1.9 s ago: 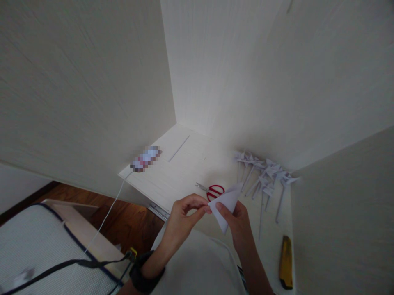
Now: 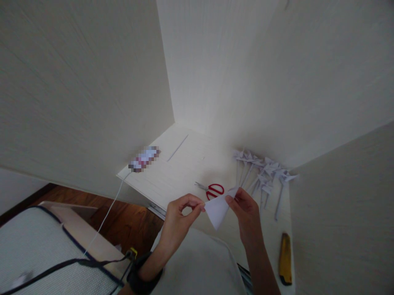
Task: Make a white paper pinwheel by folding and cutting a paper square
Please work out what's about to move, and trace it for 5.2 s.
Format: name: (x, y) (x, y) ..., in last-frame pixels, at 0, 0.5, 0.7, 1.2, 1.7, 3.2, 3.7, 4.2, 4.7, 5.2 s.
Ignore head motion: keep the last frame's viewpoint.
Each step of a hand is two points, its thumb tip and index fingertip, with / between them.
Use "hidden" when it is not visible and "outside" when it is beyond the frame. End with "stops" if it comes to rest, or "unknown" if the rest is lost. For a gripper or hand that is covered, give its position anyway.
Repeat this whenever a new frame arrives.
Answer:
folded white paper: (218, 210) (217, 205) (216, 198) (216, 205) (219, 201) (219, 203) (218, 206) (218, 211) (218, 212) (216, 214)
left hand: (204, 203)/(205, 208) (199, 201)/(202, 205) (198, 200)/(201, 206) (200, 218)/(211, 216) (203, 208)/(207, 206) (205, 204)/(205, 207) (204, 203)/(206, 207) (204, 204)/(205, 208) (204, 205)/(206, 212) (202, 205)/(204, 212)
right hand: (225, 195)/(225, 196) (227, 198)/(227, 202) (238, 199)/(226, 203) (224, 203)/(220, 203) (217, 207)/(211, 203) (217, 203)/(213, 198) (220, 199)/(225, 206) (225, 196)/(227, 204) (227, 196)/(231, 204) (228, 193)/(229, 197)

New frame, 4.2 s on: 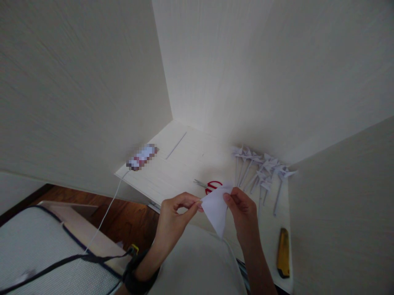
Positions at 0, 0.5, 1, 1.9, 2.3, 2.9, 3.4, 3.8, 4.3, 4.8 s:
folded white paper: (216, 208) (215, 210) (213, 211) (209, 200) (211, 199) (209, 204) (209, 200) (213, 205) stops
left hand: (201, 201)/(202, 206) (201, 203)/(204, 210) (199, 203)/(201, 209) (195, 198)/(196, 202) (197, 199)/(197, 208) (194, 202)/(196, 203) (198, 202)/(198, 204) (197, 205)/(199, 211) stops
right hand: (222, 194)/(225, 201) (224, 193)/(229, 201) (226, 191)/(227, 194) (218, 198)/(219, 200) (219, 195)/(221, 200) (217, 201)/(220, 202) (219, 204)/(222, 204) (219, 201)/(226, 204) (215, 202)/(216, 199) (220, 197)/(224, 211)

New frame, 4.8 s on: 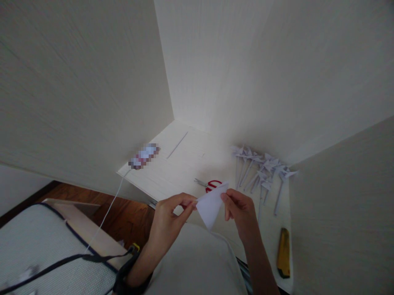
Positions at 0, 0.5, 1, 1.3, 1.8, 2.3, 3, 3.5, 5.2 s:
folded white paper: (211, 204) (215, 200) (207, 196) (205, 192) (201, 187) (202, 189) (210, 209) (204, 210) (190, 199)
left hand: (195, 203)/(198, 207) (196, 202)/(199, 206) (192, 197)/(195, 198) (195, 201)/(192, 193) (191, 196)/(190, 190) (191, 197)/(190, 199) (197, 203)/(202, 205) (200, 199)/(198, 197) (202, 201)/(193, 221)
right hand: (220, 194)/(224, 208) (231, 193)/(219, 203) (218, 201)/(214, 204) (217, 200)/(213, 200) (213, 196)/(218, 200) (217, 192)/(218, 196) (210, 196)/(212, 199) (212, 194)/(214, 199) (209, 195)/(211, 198)

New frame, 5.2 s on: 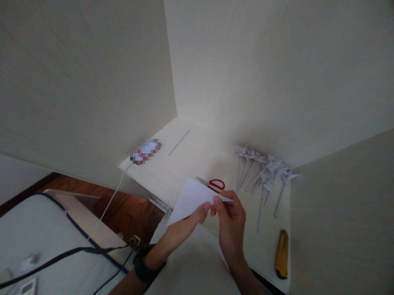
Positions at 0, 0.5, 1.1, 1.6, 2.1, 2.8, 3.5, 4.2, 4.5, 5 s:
folded white paper: (194, 199) (196, 199) (212, 191) (223, 187) (209, 194) (204, 194) (196, 193) (183, 186) (182, 182) (182, 180)
left hand: (206, 201)/(197, 221) (203, 207)/(195, 223) (190, 198)/(180, 215) (194, 201)/(185, 216) (203, 207)/(193, 226) (197, 205)/(182, 224) (196, 202)/(186, 220) (203, 196)/(202, 198) (199, 192)/(198, 205) (211, 199)/(203, 197)
right hand: (214, 196)/(216, 199) (209, 202)/(210, 222) (222, 196)/(221, 218) (236, 194)/(238, 219) (212, 200)/(215, 220) (218, 201)/(221, 211) (205, 205)/(209, 228) (206, 201)/(203, 218) (212, 187)/(207, 191) (211, 189)/(213, 184)

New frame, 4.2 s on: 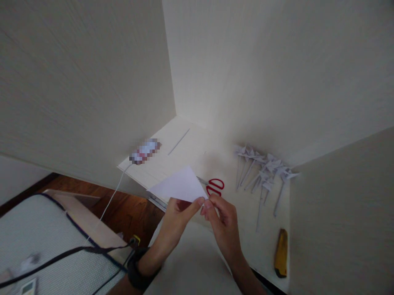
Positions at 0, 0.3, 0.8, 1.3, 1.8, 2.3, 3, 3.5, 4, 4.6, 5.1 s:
folded white paper: (182, 186) (181, 182) (181, 180) (179, 178) (177, 169) stops
red-handled scissors: (210, 184) (210, 184) (209, 185) (207, 185) (231, 205) (219, 215) (219, 217) (219, 216) (217, 215) stops
left hand: (202, 196)/(201, 198) (199, 192)/(198, 205) (210, 199)/(202, 196) (208, 198)/(203, 194) (206, 192)/(198, 191) (205, 189)/(194, 192) (206, 190)/(193, 191) (207, 190)/(201, 186) (208, 190)/(198, 186) (206, 191)/(198, 186) (207, 190)/(196, 184)
right hand: (205, 200)/(203, 218) (212, 186)/(207, 191) (210, 189)/(213, 183) (205, 188)/(206, 184) (233, 213)/(219, 220) (224, 231)/(211, 237) (219, 230)/(210, 234) (217, 230)/(208, 233) stops

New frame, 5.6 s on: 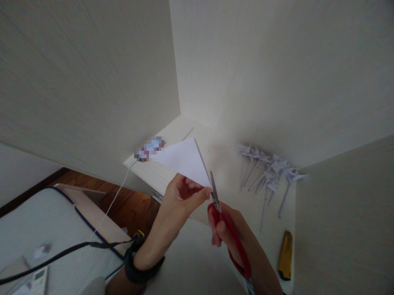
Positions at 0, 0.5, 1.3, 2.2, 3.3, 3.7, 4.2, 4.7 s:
left hand: (212, 187)/(201, 184) (211, 187)/(203, 196) (210, 187)/(201, 194) (207, 184)/(199, 194) (204, 182)/(196, 192) (204, 182)/(196, 191) (204, 182)/(195, 192) (199, 179)/(194, 188)
right hand: (218, 222)/(212, 232) (219, 224)/(212, 233) (214, 218)/(211, 229) (209, 215)/(211, 231) (211, 216)/(212, 230) (210, 215)/(214, 232) (206, 213)/(212, 231) (205, 217)/(213, 232)

